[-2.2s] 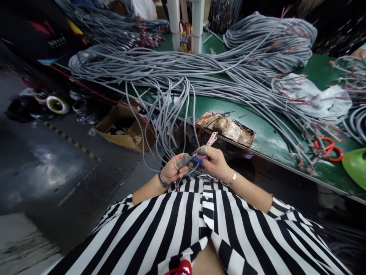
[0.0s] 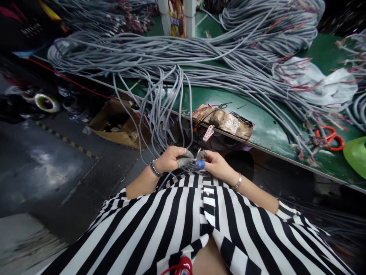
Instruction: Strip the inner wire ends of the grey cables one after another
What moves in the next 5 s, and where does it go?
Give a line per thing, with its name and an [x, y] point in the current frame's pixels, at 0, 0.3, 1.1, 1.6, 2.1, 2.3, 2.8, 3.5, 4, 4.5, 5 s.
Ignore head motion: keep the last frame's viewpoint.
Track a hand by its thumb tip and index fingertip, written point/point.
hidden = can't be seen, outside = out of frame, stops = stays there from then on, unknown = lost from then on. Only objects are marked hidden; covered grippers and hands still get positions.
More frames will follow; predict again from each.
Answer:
grey cable: [191, 163] [192, 169] [195, 162] [192, 160] [194, 140] [196, 140] [199, 142] [192, 153] [196, 142] [200, 142] [190, 158]
left hand: [192, 164]/[193, 161] [192, 171]/[195, 168] [195, 164]/[197, 161] [192, 162]/[194, 158] [197, 140]/[196, 138] [199, 141]/[197, 140] [202, 144]/[201, 143] [194, 155]/[194, 152] [197, 143]/[198, 141] [204, 144]/[202, 143] [193, 160]/[192, 159]
right hand: [196, 166]/[200, 163] [206, 147]/[210, 152] [208, 163]/[202, 163] [221, 143]/[221, 145] [212, 130]/[213, 137] [217, 128]/[212, 138] [216, 124]/[208, 136] [218, 127]/[207, 140] [217, 124]/[209, 137] [217, 123]/[206, 134] [218, 142]/[214, 146]

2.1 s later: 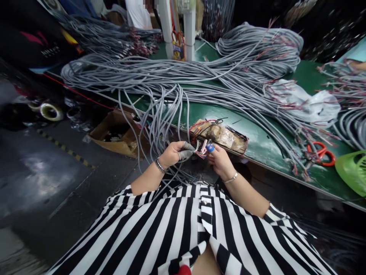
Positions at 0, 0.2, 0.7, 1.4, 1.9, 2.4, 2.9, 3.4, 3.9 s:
grey cable: [191, 153] [193, 153] [196, 155] [189, 166] [193, 155] [197, 155] [187, 171] [186, 170] hidden
left hand: [194, 153]/[193, 151] [196, 154]/[195, 153] [199, 157]/[198, 156] [191, 168]/[191, 165] [194, 156]/[195, 154] [201, 158]/[199, 156] [190, 173]/[190, 172] [182, 171]/[184, 173] [263, 131]/[267, 127]
right hand: [208, 144]/[210, 150] [213, 142]/[209, 151] [212, 138]/[205, 149] [214, 142]/[204, 153] [213, 139]/[206, 151] [213, 137]/[203, 147] [214, 155]/[210, 159] [267, 164]/[259, 165] [275, 155]/[268, 154]

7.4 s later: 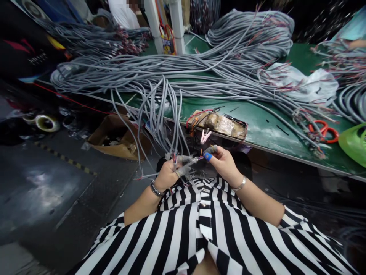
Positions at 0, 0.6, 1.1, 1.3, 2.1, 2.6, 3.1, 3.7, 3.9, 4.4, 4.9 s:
grey cable: [192, 162] [187, 156] [188, 158] [189, 159] [187, 168] [187, 172] [192, 172] [190, 170] [193, 167] [191, 144] [196, 147]
grey cable: [175, 166] [176, 156] [173, 153] [174, 152] [168, 160] [171, 159] [178, 160] [174, 159] [180, 157] [175, 139] [182, 141]
left hand: [190, 168]/[190, 161] [188, 162]/[187, 159] [188, 159]/[188, 157] [189, 161]/[189, 157] [184, 168]/[185, 168] [185, 173]/[186, 175] [189, 172]/[190, 173] [188, 169]/[188, 171] [190, 168]/[190, 171] [190, 145]/[191, 147] [196, 148]/[199, 146]
right hand: [204, 155]/[206, 156] [208, 153]/[208, 156] [197, 166]/[202, 169] [199, 168]/[204, 171] [207, 149]/[210, 153] [196, 159]/[196, 163] [197, 165]/[202, 168] [199, 168]/[195, 169] [202, 154]/[205, 159] [209, 129]/[207, 141] [209, 127]/[207, 140]

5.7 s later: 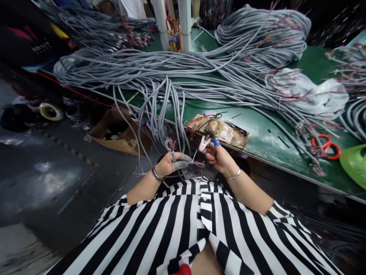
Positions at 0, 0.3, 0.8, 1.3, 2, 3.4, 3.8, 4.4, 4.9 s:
grey cable: [189, 162] [191, 155] [195, 155] [197, 155] [190, 158] hidden hidden hidden hidden
grey cable: [173, 156] [177, 148] [184, 148] [186, 148] [175, 150] [188, 165] [199, 167] [189, 168] [191, 177]
left hand: [188, 165]/[191, 162] [191, 157]/[194, 154] [196, 159]/[197, 155] [197, 159]/[199, 156] [189, 159]/[191, 157] [195, 178]/[194, 179] [199, 173]/[199, 167] [188, 168]/[186, 171] [192, 179]/[190, 179]
right hand: [214, 137]/[205, 148] [207, 136]/[204, 147] [208, 138]/[201, 146] [209, 137]/[202, 146] [208, 137]/[203, 147] [204, 165]/[204, 163] [209, 160]/[210, 161] [194, 174]/[192, 160] [196, 172]/[197, 174]

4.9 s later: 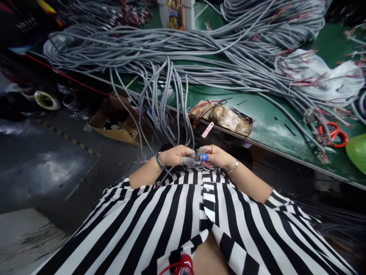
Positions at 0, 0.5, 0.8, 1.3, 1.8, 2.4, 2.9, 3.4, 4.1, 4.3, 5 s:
grey cable: [195, 163] [190, 144] [194, 134] [199, 140] [200, 142] [196, 158] [190, 155] [192, 135] [198, 140] [199, 140] [189, 149]
left hand: [195, 165]/[194, 165] [190, 146]/[189, 145] [194, 135]/[193, 136] [200, 142]/[198, 142] [202, 144]/[199, 145] [195, 160]/[194, 160] [190, 156]/[190, 157] [191, 139]/[190, 138] [199, 141]/[197, 141] [200, 143]/[198, 144] [193, 148]/[196, 146]
right hand: [200, 157]/[200, 160] [219, 126]/[212, 142] [213, 121]/[210, 134] [214, 120]/[209, 134] [214, 120]/[209, 133] [215, 134]/[209, 147] [212, 137]/[216, 144] [213, 122]/[207, 134] [213, 120]/[211, 134] [216, 121]/[208, 133] [287, 127]/[277, 127]

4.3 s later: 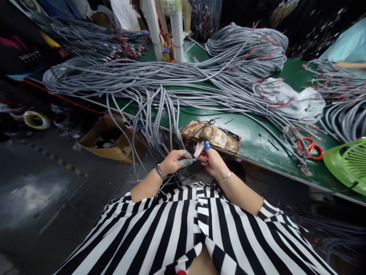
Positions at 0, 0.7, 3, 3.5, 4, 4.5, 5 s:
grey cable: [192, 160] [182, 170] hidden hidden hidden hidden hidden
grey cable: hidden hidden [169, 165] [198, 172] [212, 173] [187, 171] [185, 172]
grey cable: hidden hidden [165, 167] [184, 170] [82, 190] [174, 170] [175, 173]
left hand: [193, 163]/[191, 163] [186, 168]/[189, 166] [186, 178]/[184, 184] [197, 186]/[197, 184] [107, 173]/[108, 167] [188, 174]/[194, 170] [189, 173]/[184, 179]
right hand: [206, 141]/[200, 151] [268, 147]/[260, 146] unknown

